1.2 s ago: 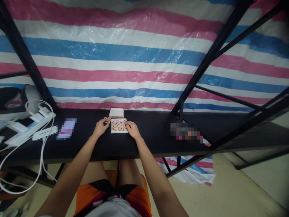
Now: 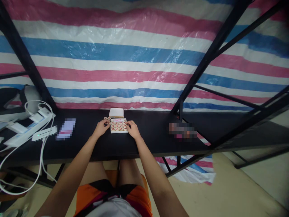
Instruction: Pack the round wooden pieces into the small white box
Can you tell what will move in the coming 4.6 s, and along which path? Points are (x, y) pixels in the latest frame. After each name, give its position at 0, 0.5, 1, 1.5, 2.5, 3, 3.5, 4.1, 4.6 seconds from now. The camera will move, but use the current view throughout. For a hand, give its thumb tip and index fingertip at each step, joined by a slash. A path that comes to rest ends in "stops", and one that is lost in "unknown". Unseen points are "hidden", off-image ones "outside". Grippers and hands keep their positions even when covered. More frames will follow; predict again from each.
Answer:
left hand: (110, 124)/(110, 124) (110, 124)/(110, 124) (110, 124)/(110, 124) (110, 124)/(110, 123) (114, 121)/(116, 121) (110, 120)/(112, 120) (106, 122)/(107, 119) (106, 121)/(106, 120) (117, 120)/(118, 120)

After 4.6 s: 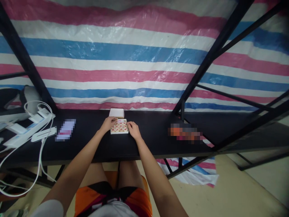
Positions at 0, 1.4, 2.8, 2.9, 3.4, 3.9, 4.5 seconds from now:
left hand: (117, 121)/(118, 120) (109, 122)/(108, 122) (110, 122)/(111, 119) (109, 122)/(111, 119) (110, 121)/(111, 120) (120, 124)/(120, 122) (110, 121)/(112, 121)
right hand: (128, 123)/(126, 125) (129, 123)/(126, 124) (124, 121)/(122, 121) (124, 121)/(122, 122) (123, 122)/(121, 121) (121, 124)/(117, 121) (126, 121)/(125, 121)

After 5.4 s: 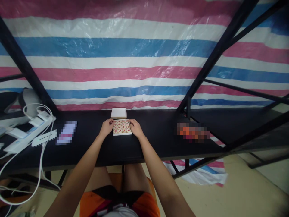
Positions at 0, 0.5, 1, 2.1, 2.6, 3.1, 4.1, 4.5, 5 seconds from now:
small white box tray: (122, 127) (122, 127) (122, 127) (122, 127) (123, 131) (123, 127) (124, 119) stops
yellow printed box lid with white inside: (119, 113) (119, 113) (119, 113) (116, 112) (122, 126) (123, 125) (124, 118) stops
left hand: (113, 123)/(115, 122) (113, 121)/(114, 121) (113, 118)/(114, 119) (109, 118)/(107, 112) (114, 125)/(115, 125) (117, 127)/(116, 122) (118, 123)/(117, 118) (120, 126)/(120, 119) (116, 120)/(114, 115)
right hand: (131, 124)/(126, 121) (132, 123)/(127, 121) (131, 125)/(127, 122) (132, 122)/(128, 121) (129, 121)/(129, 121) (129, 122)/(130, 124) (127, 122)/(130, 116) (119, 127)/(119, 120) (127, 121)/(127, 119)

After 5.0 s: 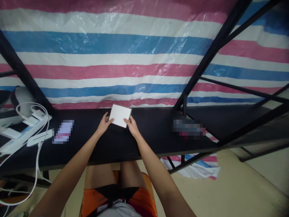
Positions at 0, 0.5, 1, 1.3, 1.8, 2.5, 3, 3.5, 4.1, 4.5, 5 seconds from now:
small white box tray: (120, 116) (120, 113) (119, 116) (118, 117) (117, 120) hidden hidden hidden (116, 124) stops
yellow printed box lid with white inside: (121, 116) (117, 113) (122, 117) (120, 119) (117, 129) (119, 120) (120, 119) (117, 119) (116, 114) (114, 103) (115, 111)
left hand: (114, 119)/(111, 113) (115, 119)/(112, 115) (120, 124)/(121, 118) (115, 124)/(115, 119) (108, 118)/(110, 117) (114, 120)/(112, 119) (112, 118)/(111, 114) (111, 119)/(110, 121) (110, 112)/(107, 116) (110, 106)/(109, 105) (109, 115)/(109, 112)
right hand: (125, 119)/(124, 117) (122, 120)/(126, 114) (125, 119)/(125, 116) (125, 121)/(124, 117) (125, 122)/(121, 118) (127, 117)/(127, 116) (128, 117)/(127, 117) (124, 119)/(124, 120) (123, 113)/(123, 115) (122, 105)/(123, 99) (123, 114)/(122, 111)

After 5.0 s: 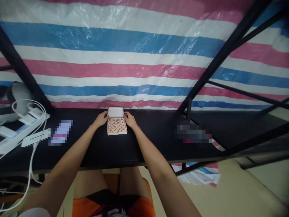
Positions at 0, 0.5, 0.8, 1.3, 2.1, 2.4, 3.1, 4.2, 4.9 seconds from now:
left hand: (109, 116)/(110, 113) (107, 122)/(109, 120) (109, 123)/(110, 121) (108, 123)/(109, 121) (110, 123)/(110, 123) (108, 125)/(109, 123) stops
right hand: (124, 115)/(123, 113) (122, 120)/(120, 121) (123, 121)/(121, 120) (121, 120)/(119, 118) (125, 117)/(125, 115) (128, 121)/(128, 120) (125, 121)/(124, 119) (131, 122)/(131, 122) (127, 121)/(126, 122)

